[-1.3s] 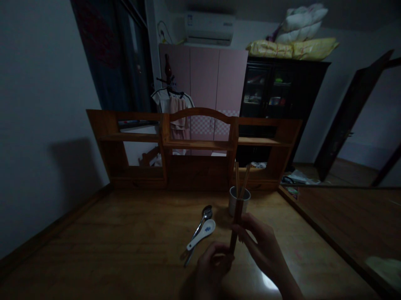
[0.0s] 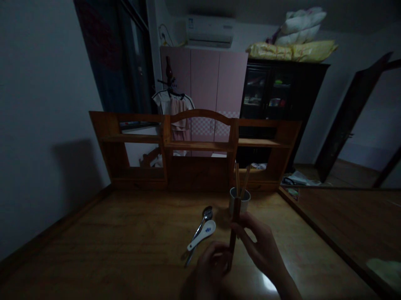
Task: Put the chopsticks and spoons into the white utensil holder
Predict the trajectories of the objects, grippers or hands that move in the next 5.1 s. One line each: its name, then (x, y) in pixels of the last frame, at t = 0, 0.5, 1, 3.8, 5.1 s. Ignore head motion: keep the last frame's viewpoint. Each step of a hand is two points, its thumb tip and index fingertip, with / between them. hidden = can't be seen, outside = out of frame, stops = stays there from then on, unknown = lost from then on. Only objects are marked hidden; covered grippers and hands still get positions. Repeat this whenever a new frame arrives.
dark brown chopsticks: (234, 231) (269, 181) (251, 182) stops
left hand: (227, 249)/(228, 252) (209, 245)/(211, 246) (216, 251)/(216, 250) (226, 244)/(222, 251) (193, 242)/(197, 239)
right hand: (236, 226)/(233, 222) (279, 176)/(278, 178) (258, 173)/(261, 178) (281, 204)/(281, 210) (265, 233)/(261, 224)

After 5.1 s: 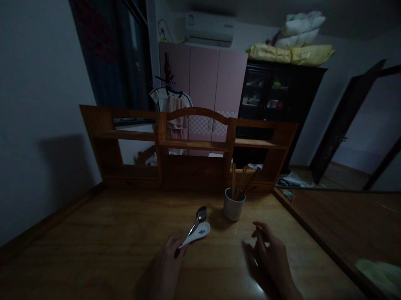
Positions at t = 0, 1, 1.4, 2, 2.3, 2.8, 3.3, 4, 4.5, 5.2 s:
white ceramic spoon: (196, 234) (224, 249) (222, 252) (221, 253) (223, 253) (225, 255) (224, 254) (224, 255) (252, 196) (236, 198)
left hand: (185, 244)/(189, 240) (202, 250)/(204, 250) (203, 253)/(203, 252) (202, 253)/(200, 251) (207, 253)/(202, 255) (207, 257)/(201, 257) (206, 256)/(199, 252) (207, 258)/(203, 257) (191, 249)/(195, 253) (192, 253)/(195, 250)
right hand: (259, 235)/(255, 225) (238, 249)/(235, 240) (236, 249)/(234, 247) (235, 248)/(233, 248) (237, 247)/(235, 248) (238, 247)/(236, 247) (238, 249)/(236, 249) (238, 246)/(235, 250) (270, 192)/(267, 193) (239, 191)/(239, 194)

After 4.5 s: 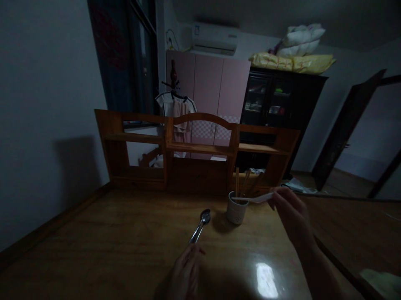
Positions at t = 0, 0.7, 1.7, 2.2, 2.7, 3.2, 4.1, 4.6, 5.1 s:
white ceramic spoon: (257, 199) (240, 201) (243, 203) (244, 203) (244, 203) (246, 204) stops
right hand: (274, 195)/(271, 197) (243, 195)/(243, 198) (244, 201)/(242, 204) (244, 200)/(245, 203) (248, 200)/(246, 199) (250, 201)/(246, 200) (253, 203)/(245, 200) (254, 195)/(247, 193) (253, 196)/(246, 192)

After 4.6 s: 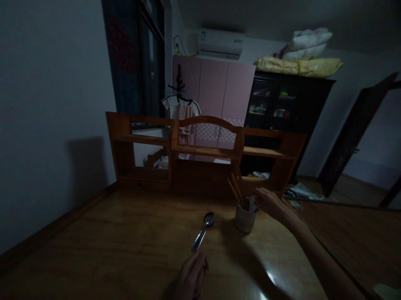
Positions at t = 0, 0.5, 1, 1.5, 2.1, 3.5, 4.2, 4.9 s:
large metal spoon: (204, 228) (204, 228) (204, 228) (204, 228) (204, 228) (204, 228) (206, 227) (202, 220)
left hand: (203, 257)/(203, 254) (202, 257)/(203, 254) (202, 257)/(202, 253) (202, 257)/(202, 254) (202, 260)/(201, 255) (203, 259)/(203, 256) (203, 241)/(205, 252) (199, 230)/(198, 231)
right hand: (259, 200)/(252, 197) (258, 200)/(251, 195) (255, 203)/(252, 201) (256, 204)/(254, 200) (257, 194)/(258, 196) (253, 197)/(253, 196) (249, 221)/(253, 201) (252, 215)/(271, 201)

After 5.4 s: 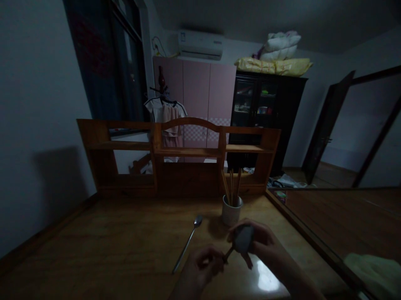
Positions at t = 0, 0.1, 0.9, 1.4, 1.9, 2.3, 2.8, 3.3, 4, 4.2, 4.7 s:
large metal spoon: (234, 247) (233, 247) (228, 189) (225, 197) (224, 197) hidden hidden hidden hidden hidden hidden
long thin metal spoon: (188, 242) (188, 242) (188, 242) (188, 242) (188, 242) (188, 242) (188, 242) (190, 241) (243, 166) (237, 179) (230, 196)
left hand: (225, 257)/(226, 263) (224, 262)/(225, 269) (191, 263)/(185, 272) (192, 268)/(186, 273) (192, 268)/(187, 275) (192, 268)/(187, 275) (192, 268)/(187, 276) (192, 268)/(188, 274) (197, 275)/(194, 279) stops
right hand: (242, 244)/(233, 232) (242, 255)/(228, 230) (223, 179)/(222, 176) (217, 193)/(217, 190) (217, 192)/(217, 192) (217, 194)/(217, 188) (203, 217)/(192, 218) (208, 229)/(203, 231) (259, 147)/(258, 147) (251, 161)/(252, 162) (235, 183)/(235, 184)

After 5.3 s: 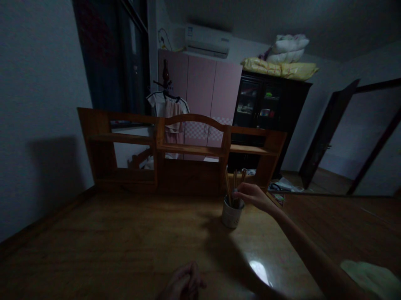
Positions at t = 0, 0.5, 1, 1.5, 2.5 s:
right hand: (236, 194)/(236, 195) (237, 200)/(237, 199) (224, 193)/(226, 186) (223, 187)/(220, 184) (245, 194)/(240, 192)

